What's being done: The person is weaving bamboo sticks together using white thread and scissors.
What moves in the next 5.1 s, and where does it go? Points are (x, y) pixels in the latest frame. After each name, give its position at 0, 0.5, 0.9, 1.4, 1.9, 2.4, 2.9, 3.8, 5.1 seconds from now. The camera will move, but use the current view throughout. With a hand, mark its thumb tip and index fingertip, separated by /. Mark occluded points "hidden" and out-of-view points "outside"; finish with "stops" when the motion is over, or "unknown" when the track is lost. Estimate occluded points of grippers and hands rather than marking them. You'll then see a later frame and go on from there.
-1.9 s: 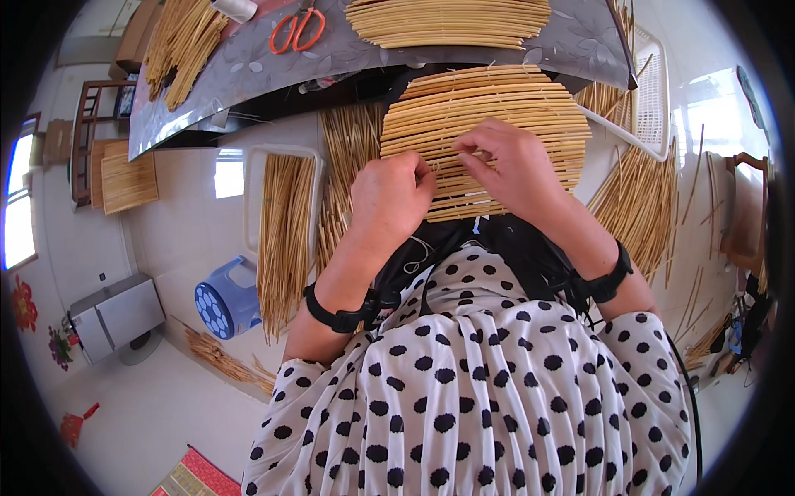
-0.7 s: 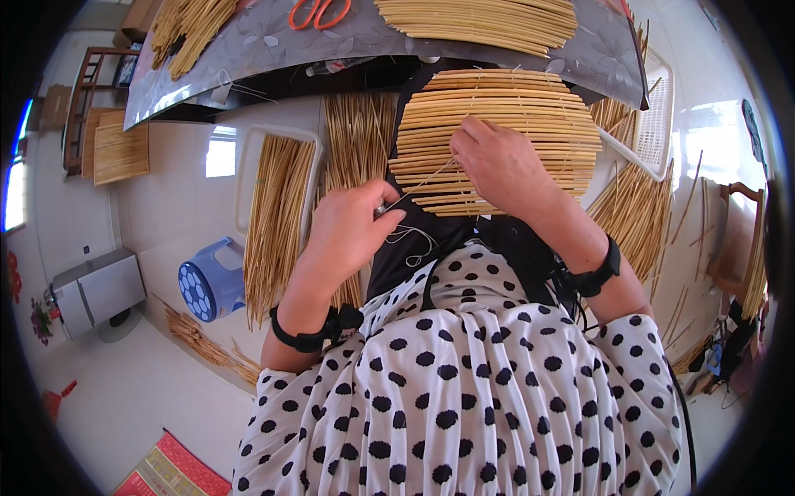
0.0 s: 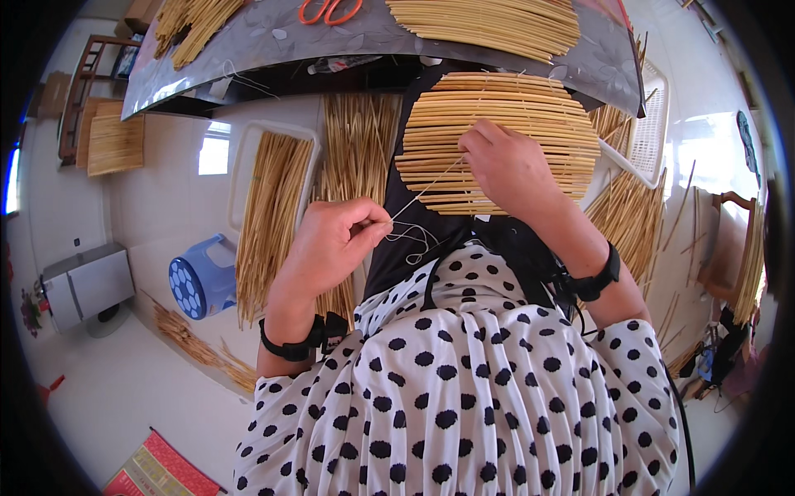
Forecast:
orange-handled scissors: (330, 7) (330, 7) (330, 7) (330, 7) (330, 7) (330, 7) (330, 7) (330, 7) (387, 156)
white thread with needle: (400, 216) (402, 219) (410, 226) (440, 234) (435, 233) (396, 200) (407, 194) (415, 229) (411, 226)
left hand: (386, 228)/(382, 228) (387, 227)/(385, 225) (388, 243)/(392, 237) (415, 258)/(421, 258) (414, 250)/(421, 246) (376, 201)/(380, 193) (396, 166)/(403, 161) (361, 127)/(362, 113) (368, 190)/(364, 162)
right hand: (476, 161)/(473, 153) (463, 165)/(458, 154) (463, 152)/(467, 149) (466, 158)/(465, 147) (477, 143)/(478, 139) (490, 162)/(487, 151) (478, 163)/(479, 155) (489, 167)/(487, 164) (491, 163)/(495, 157)

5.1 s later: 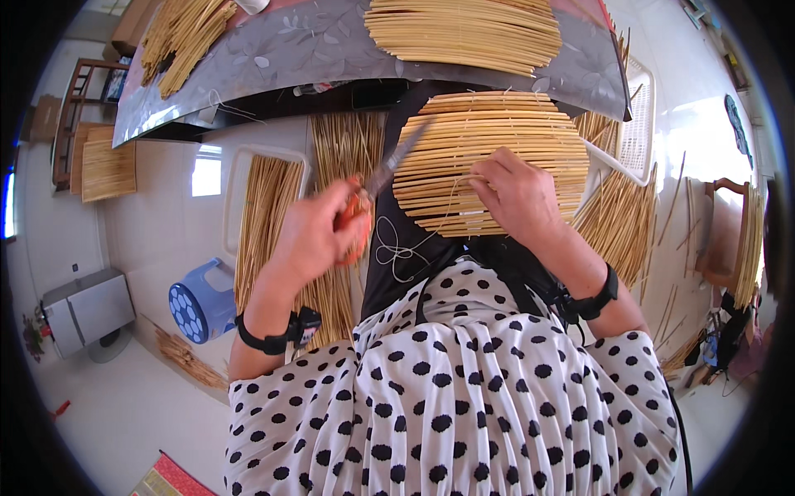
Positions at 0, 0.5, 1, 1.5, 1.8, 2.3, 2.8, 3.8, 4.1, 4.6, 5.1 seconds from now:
orange-handled scissors: (375, 184) (388, 239) (403, 253) (415, 252) (416, 246) (419, 245) (404, 251) (423, 236) (426, 240) (407, 242) (296, 41)
white thread with needle: (402, 250) (411, 249) (391, 231) (387, 232) (387, 230) (387, 230) (387, 229) (386, 224) (387, 227) (402, 248) (402, 248)
left hand: (358, 218)/(353, 190) (369, 277)/(374, 239) (395, 301)/(413, 274) (404, 297)/(427, 281) (409, 291)/(429, 276) (417, 286)/(430, 275) (390, 301)/(422, 280) (415, 277)/(437, 266) (421, 277)/(435, 270) (392, 290)/(427, 269) (297, 58)/(280, 59)
right hand: (478, 182)/(481, 176) (477, 179)/(479, 176) (479, 181)/(480, 177) (481, 183)/(482, 176) (478, 182)/(483, 179) (482, 187)/(480, 178) (485, 182)/(489, 177) (477, 190)/(486, 185) (480, 192)/(488, 186) (494, 182)/(497, 178) (585, 160)/(585, 159)

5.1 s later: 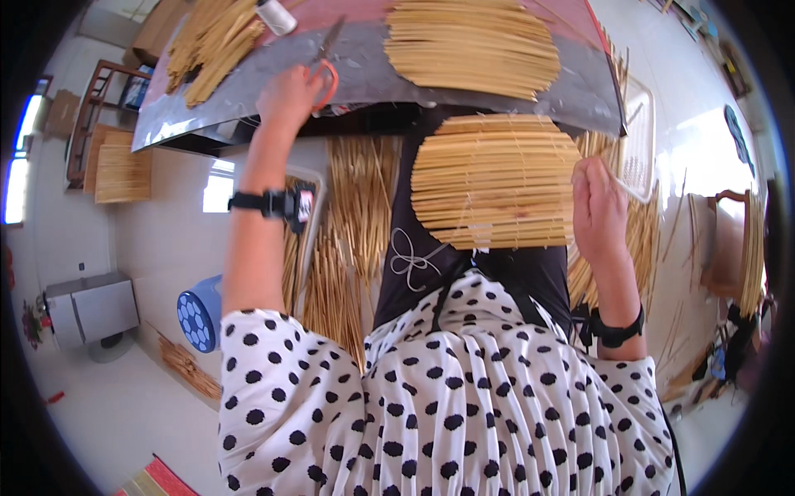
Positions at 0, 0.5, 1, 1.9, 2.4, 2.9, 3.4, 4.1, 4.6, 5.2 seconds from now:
orange-handled scissors: (322, 64) (340, 65) (331, 64) stops
white thread with needle: (412, 259) (412, 259) (417, 258) (375, 300) (378, 300) (440, 240) (449, 223) (452, 220) (454, 217) (416, 263)
left hand: (322, 81)/(306, 80) (340, 70)/(326, 62) (422, 291)/(422, 288) (221, 437)/(209, 436) (247, 406)/(246, 407) (438, 235)/(441, 227) (443, 230)/(443, 219) (443, 229)/(444, 219) (447, 227)/(449, 220) (393, 221)/(391, 220)
right hand: (580, 174)/(581, 174) (635, 200)/(642, 202) (641, 180)/(652, 157) (492, 204)/(490, 194) (489, 201)/(488, 194) (482, 199)/(484, 199) (480, 200)/(486, 199) (483, 202)/(485, 199) (484, 203)/(483, 194) (559, 168)/(565, 151)

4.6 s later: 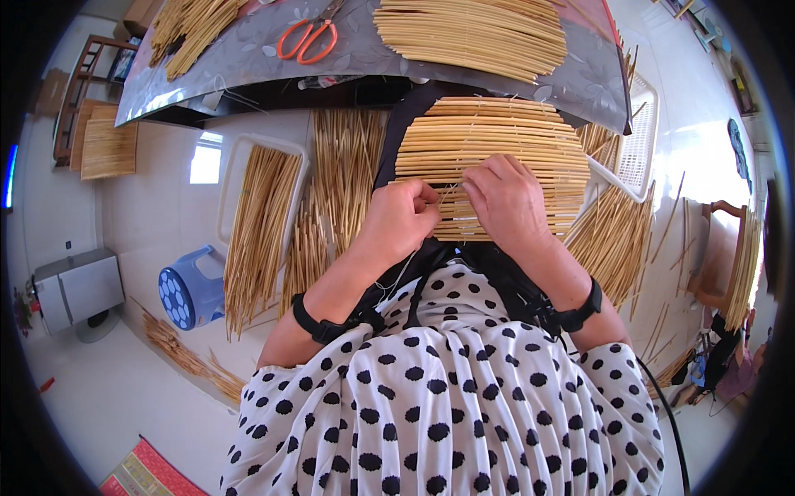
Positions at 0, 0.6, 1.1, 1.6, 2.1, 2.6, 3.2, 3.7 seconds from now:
white thread with needle: (440, 201) (397, 247) (411, 230) (401, 232) (416, 230) (411, 237) (435, 196) (437, 192)
left hand: (431, 212)/(433, 204) (373, 203)/(371, 200) (394, 149)/(388, 148) (390, 125)/(384, 125) (395, 127)/(387, 129) (382, 125)/(375, 125) (417, 199)/(416, 197) (424, 198)/(423, 186)
right hand: (472, 188)/(472, 178) (557, 158)/(565, 140) (572, 147)/(571, 155) (578, 147)/(574, 161) (576, 150)/(570, 164) (564, 157)/(564, 164) (460, 179)/(466, 173) (453, 185)/(460, 178)

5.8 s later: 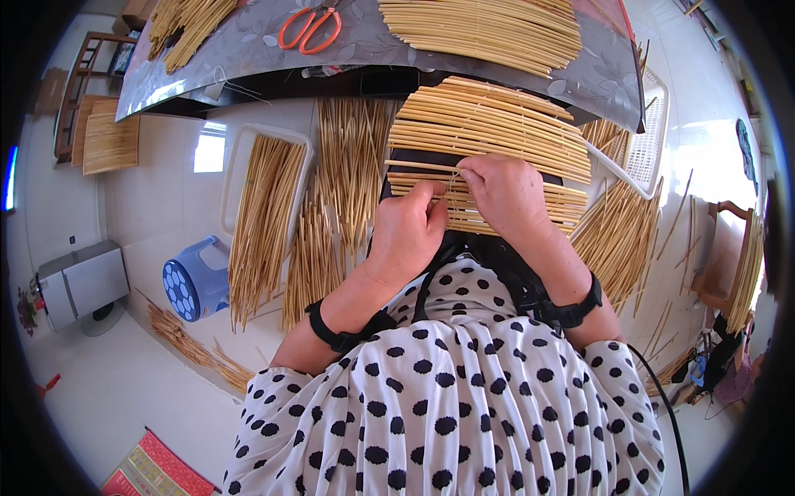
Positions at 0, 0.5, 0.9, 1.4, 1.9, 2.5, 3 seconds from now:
left hand: (440, 204)/(438, 191) (441, 203)/(437, 190) (442, 204)/(439, 194) (440, 202)/(437, 191) (437, 197)/(436, 187) (440, 191)/(436, 182) (441, 186)/(437, 182)

